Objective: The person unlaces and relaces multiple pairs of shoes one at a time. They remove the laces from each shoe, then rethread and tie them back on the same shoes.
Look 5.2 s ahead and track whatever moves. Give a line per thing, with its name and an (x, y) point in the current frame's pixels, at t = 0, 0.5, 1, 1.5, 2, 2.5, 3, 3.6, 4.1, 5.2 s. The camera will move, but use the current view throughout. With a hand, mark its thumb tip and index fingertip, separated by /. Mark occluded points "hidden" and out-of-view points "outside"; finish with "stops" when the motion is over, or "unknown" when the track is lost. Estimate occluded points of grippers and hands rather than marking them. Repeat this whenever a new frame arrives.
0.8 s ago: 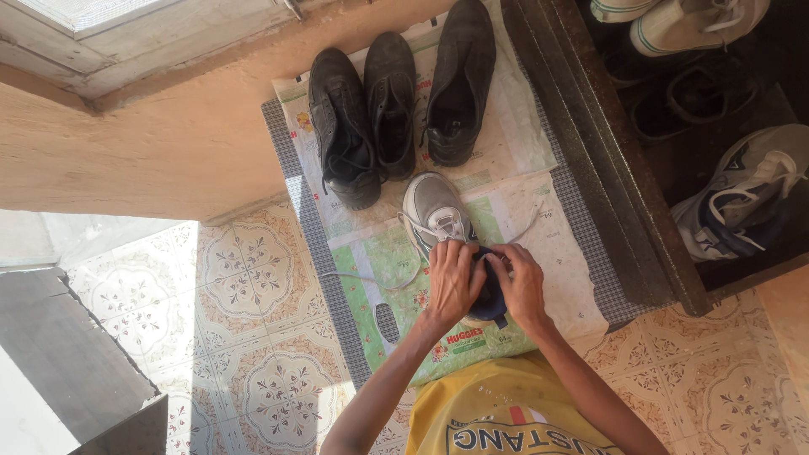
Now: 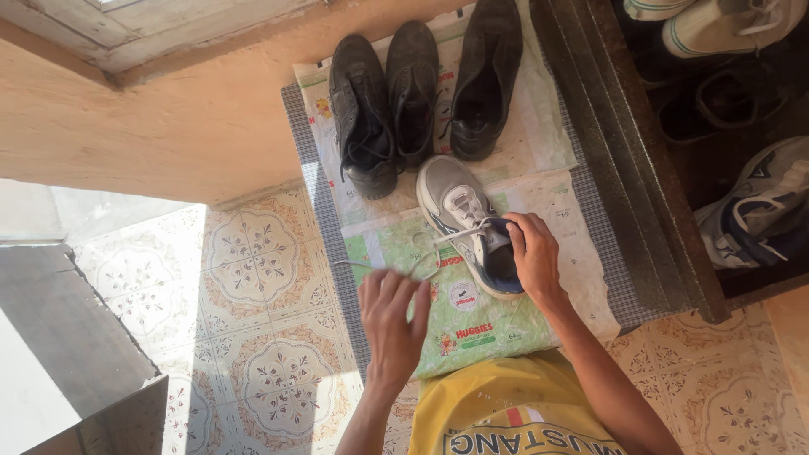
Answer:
grey and navy sneaker: (470, 227) (470, 231) (467, 235) (463, 231) (465, 230) (466, 229) (467, 234) (462, 227) (459, 237) (455, 244)
light grey shoelace: (450, 236) (457, 230) (433, 265) (445, 239) (428, 231) (433, 231) (448, 268) (439, 236) (441, 260) (406, 260)
left hand: (424, 289)/(417, 292) (480, 232)/(481, 238) (367, 253)/(389, 286) (440, 248)/(440, 225) (373, 239)/(374, 233) (484, 249)/(480, 227) (378, 318)/(405, 330) (478, 243)/(475, 232) (423, 286)/(415, 261) (262, 270)/(283, 279)
right hand: (512, 226)/(510, 217) (503, 244)/(488, 208) (504, 243)/(480, 211) (503, 247)/(483, 207) (502, 245)/(484, 207) (498, 233)/(493, 223) (498, 225)/(496, 218) (491, 231)/(488, 223) (484, 240)/(480, 222) (490, 249)/(468, 216)

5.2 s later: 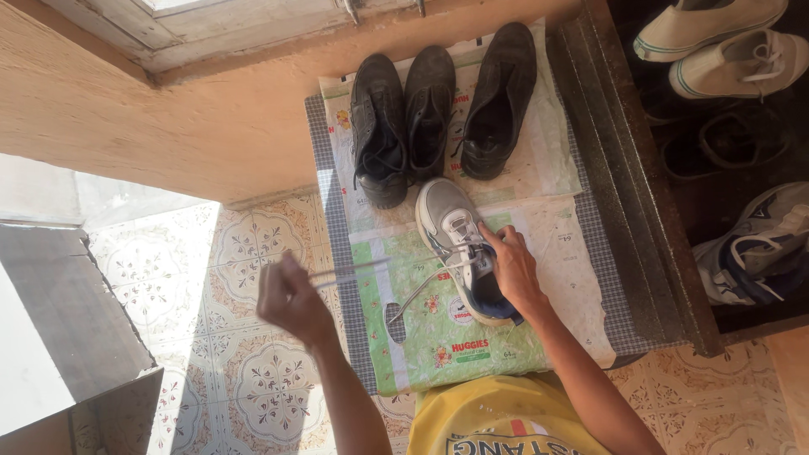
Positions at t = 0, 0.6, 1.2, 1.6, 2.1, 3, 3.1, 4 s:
light grey shoelace: (417, 258) (440, 248) (440, 236) (442, 237) (470, 261) (467, 239) (463, 254) (446, 238)
left hand: (280, 252)/(299, 264) (447, 255)/(450, 251) (483, 254)/(475, 230) (482, 254)/(474, 233) (459, 307)/(458, 316) (484, 260)/(478, 259) (442, 295)/(437, 298) (458, 252)/(459, 260)
right hand: (498, 257)/(480, 223) (493, 255)/(480, 220) (490, 241)/(489, 232) (490, 238)/(491, 232) (493, 231)/(496, 223) (498, 231)/(501, 226) (498, 231)/(501, 226) (487, 244)/(473, 222)

